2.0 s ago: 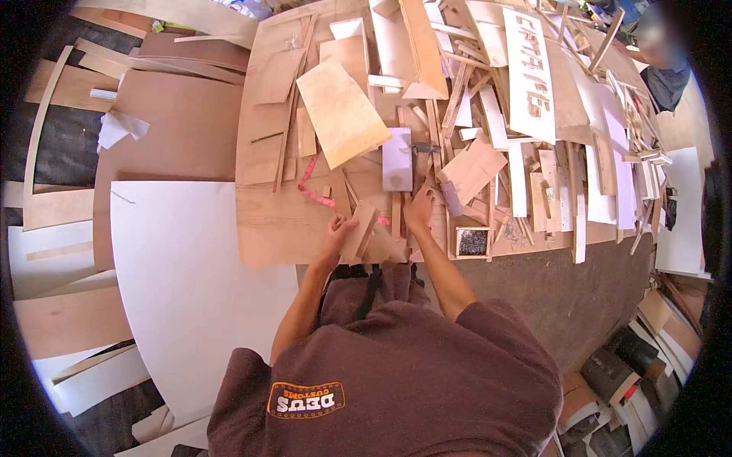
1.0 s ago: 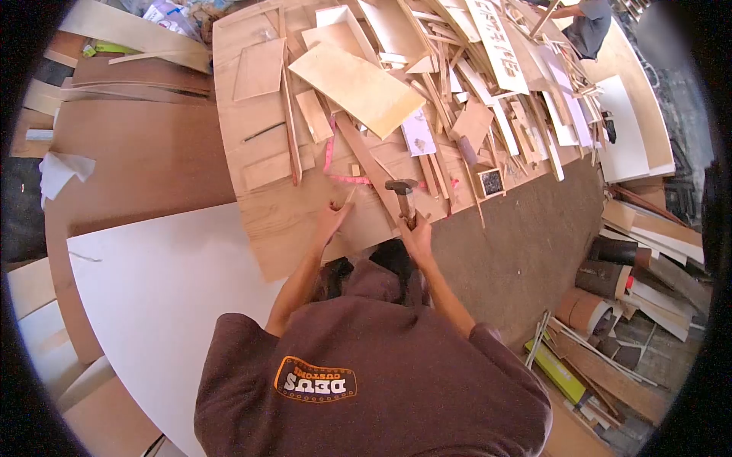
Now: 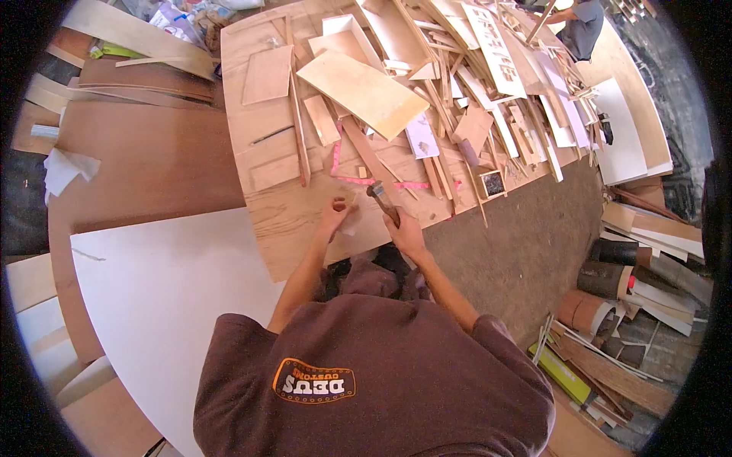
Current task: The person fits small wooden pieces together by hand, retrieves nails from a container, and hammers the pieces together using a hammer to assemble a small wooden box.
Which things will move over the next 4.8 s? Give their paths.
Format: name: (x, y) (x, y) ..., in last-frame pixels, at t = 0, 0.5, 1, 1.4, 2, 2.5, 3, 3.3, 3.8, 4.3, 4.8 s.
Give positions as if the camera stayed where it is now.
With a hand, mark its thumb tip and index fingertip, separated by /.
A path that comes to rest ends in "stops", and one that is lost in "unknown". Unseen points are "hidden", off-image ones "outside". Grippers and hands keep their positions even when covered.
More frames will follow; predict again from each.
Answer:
hammer with wooden handle: (384, 203) (380, 205) (381, 206) (373, 199) (397, 210) (429, 198) (454, 149) (452, 143) hidden hidden hidden
small partly built wooden box: (348, 215) (349, 209) (350, 210) (348, 210) (349, 211) (364, 203) (422, 168) (443, 156) (497, 120) (526, 113) (533, 111)
left hand: (356, 205)/(344, 197) (356, 206)/(343, 197) (358, 205)/(344, 200) (358, 206)/(344, 202) (359, 207)/(352, 196) (369, 212)/(358, 195) (410, 158)/(412, 156) (429, 145)/(429, 143) (482, 125)/(470, 116) (506, 140)/(500, 122) (506, 139)/(510, 126)
right hand: (385, 217)/(391, 210) (381, 220)/(389, 209) (378, 219)/(388, 209) (371, 211)/(381, 207) (393, 221)/(403, 216) (426, 208)/(434, 204) (455, 159)/(463, 145) (453, 150)/(457, 135) (506, 125)/(509, 103) (536, 121)/(547, 102) (539, 120)/(545, 98)

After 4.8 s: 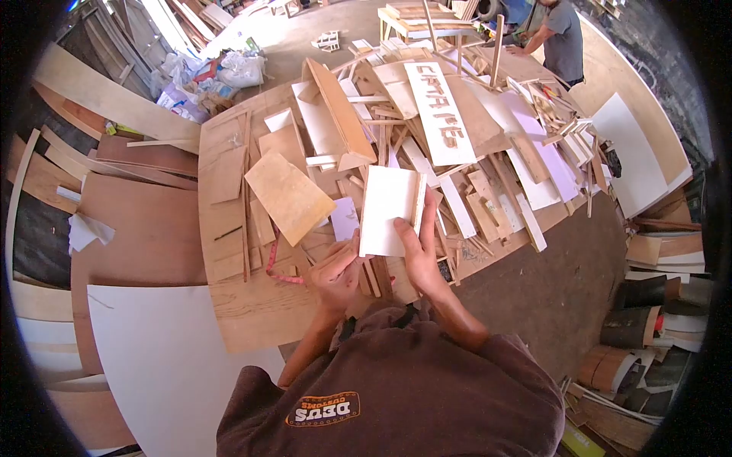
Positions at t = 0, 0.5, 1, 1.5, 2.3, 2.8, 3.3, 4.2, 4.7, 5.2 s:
small partly built wooden box: (391, 211) (375, 203) (387, 205) (381, 211) (370, 226) (318, 259) (289, 287) (290, 287) (276, 284) (276, 284)
left hand: (361, 253)/(360, 238) (342, 246)/(334, 229) (349, 240)/(345, 221) (343, 245)/(341, 227) (333, 261)/(330, 251) (300, 290)/(296, 279) (276, 312)/(278, 307) (280, 313)/(281, 306) (324, 304)/(326, 296) (421, 281)/(422, 275)
right hand: (398, 222)/(423, 183) (378, 248)/(408, 182) (389, 254)/(428, 190) (381, 260)/(423, 196) (368, 274)/(406, 212) (322, 291)/(342, 252) (290, 318)/(308, 292) (296, 326)/(311, 308) (353, 308)/(362, 291) (444, 273)/(446, 267)

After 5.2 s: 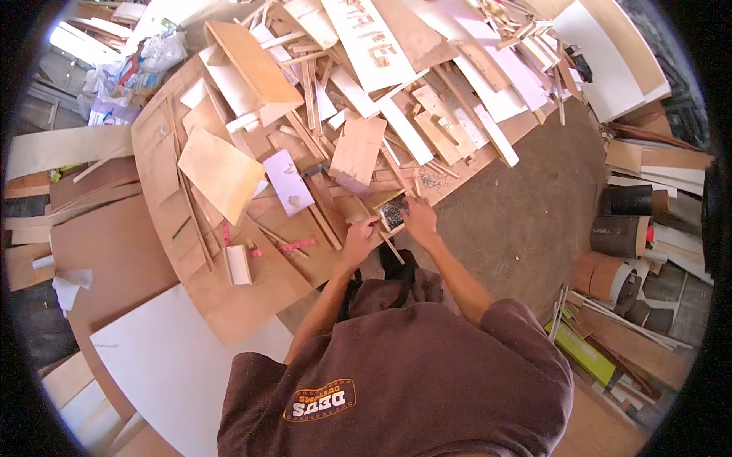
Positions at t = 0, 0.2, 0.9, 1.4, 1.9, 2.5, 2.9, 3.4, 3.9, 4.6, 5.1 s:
small metal nail: hidden hidden hidden hidden hidden hidden (409, 197) (382, 203) (249, 271) hidden hidden
left hand: (378, 226)/(378, 218) (385, 223)/(383, 216) (389, 217)/(386, 212) (386, 218)/(385, 211) (370, 222)/(371, 217) (373, 221)/(372, 215) (407, 198)/(406, 191) (355, 212)/(361, 205) (233, 277)/(238, 272) (219, 279)/(226, 277) (233, 293)/(239, 290)
right hand: (404, 209)/(405, 202) (398, 208)/(399, 204) (405, 204)/(404, 199) (400, 208)/(399, 204) (399, 211)/(398, 200) (400, 199)/(398, 198) (411, 191)/(407, 188) (386, 207)/(382, 207) (254, 276)/(254, 267) (239, 281)/(242, 257) (244, 284)/(255, 281)

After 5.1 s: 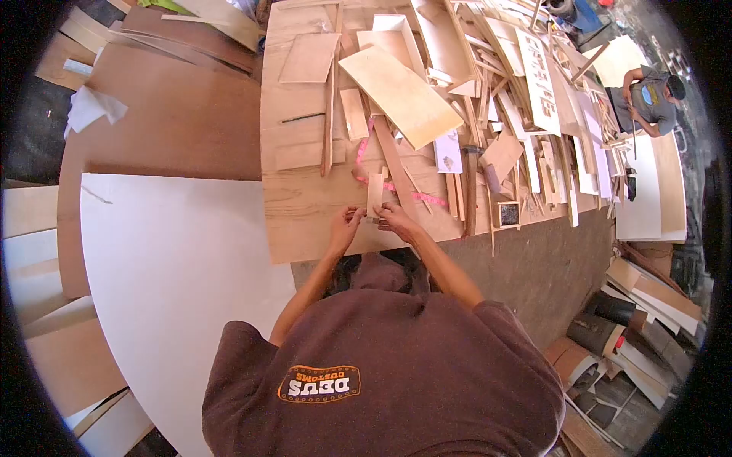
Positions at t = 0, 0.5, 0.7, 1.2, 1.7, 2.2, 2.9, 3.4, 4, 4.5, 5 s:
left hand: (362, 209)/(363, 209) (362, 220)/(363, 220) (364, 222)/(363, 222) (363, 220)/(363, 217) (363, 220)/(365, 219) (363, 220)/(365, 221) (367, 218)/(368, 215) (369, 220)/(369, 216) (368, 221)/(367, 217) stops
right hand: (374, 205)/(374, 209) (369, 219)/(371, 220) (369, 219)/(372, 220) (368, 218)/(374, 222) (370, 217)/(374, 218) (370, 217)/(372, 219) (371, 217)/(375, 218) (370, 217)/(373, 218) (371, 217)/(376, 221) (369, 218)/(371, 218) (383, 219)/(387, 218)

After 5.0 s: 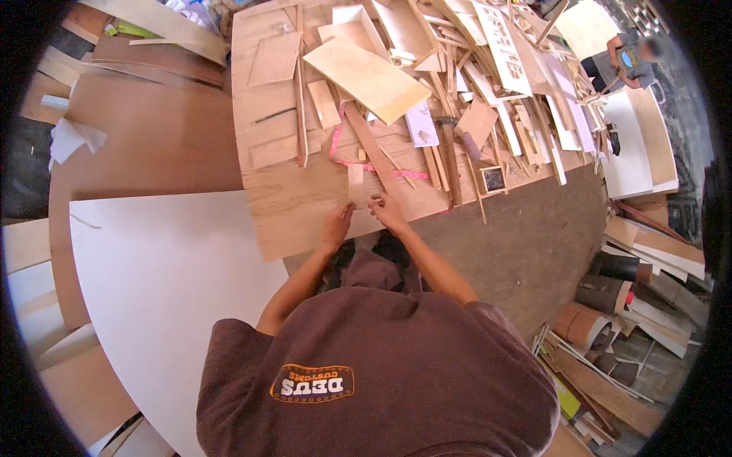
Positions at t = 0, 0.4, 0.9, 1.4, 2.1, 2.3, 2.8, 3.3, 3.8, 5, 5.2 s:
hammer with wooden handle: (451, 154) (451, 154) (450, 148) (471, 148) (378, 209) (376, 211) (376, 212) stops
right hand: (366, 200)/(371, 199) (425, 184)/(436, 172) (444, 185)/(461, 171) (456, 185)/(464, 177) (386, 228)/(392, 211) (384, 228)/(391, 214) (382, 232)/(388, 220) (382, 232)/(390, 219) (382, 234)/(390, 219) stops

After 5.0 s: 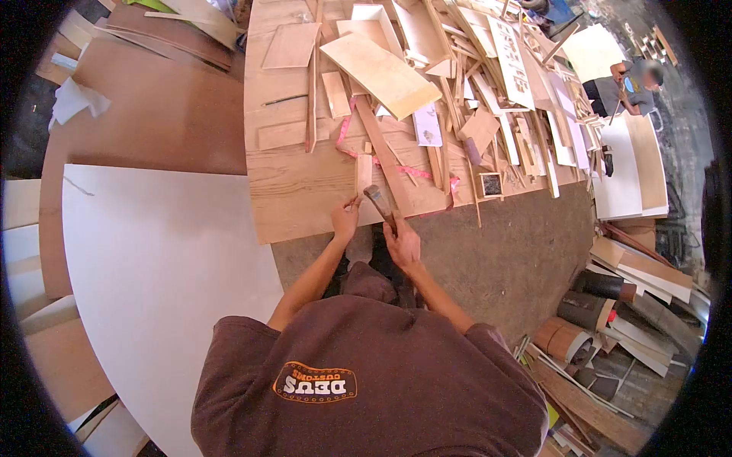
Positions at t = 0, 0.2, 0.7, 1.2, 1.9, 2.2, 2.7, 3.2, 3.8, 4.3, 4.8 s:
hammer with wooden handle: (381, 205) (384, 206) (390, 205) (411, 192) (392, 179) (381, 185) (377, 184) (377, 174) (379, 174) (389, 166) (396, 172)
small partly built wooden box: (364, 174) (364, 175) (364, 175) (361, 169) (353, 180) (350, 182) (353, 178) stops
left hand: (359, 197)/(355, 195) (359, 198)/(355, 196) (351, 196)/(346, 186) (359, 182)/(371, 177) (361, 185)/(349, 173) (360, 180)/(355, 162) (356, 184)/(350, 165) stops
right hand: (387, 224)/(396, 210) (385, 227)/(393, 214) (393, 223)/(402, 210) (413, 209)/(421, 197) (395, 198)/(401, 190) (383, 203)/(391, 194) (376, 205)/(387, 195) (376, 196)/(388, 183) (380, 193)/(390, 182) (384, 190)/(397, 177) (386, 196)/(403, 179)

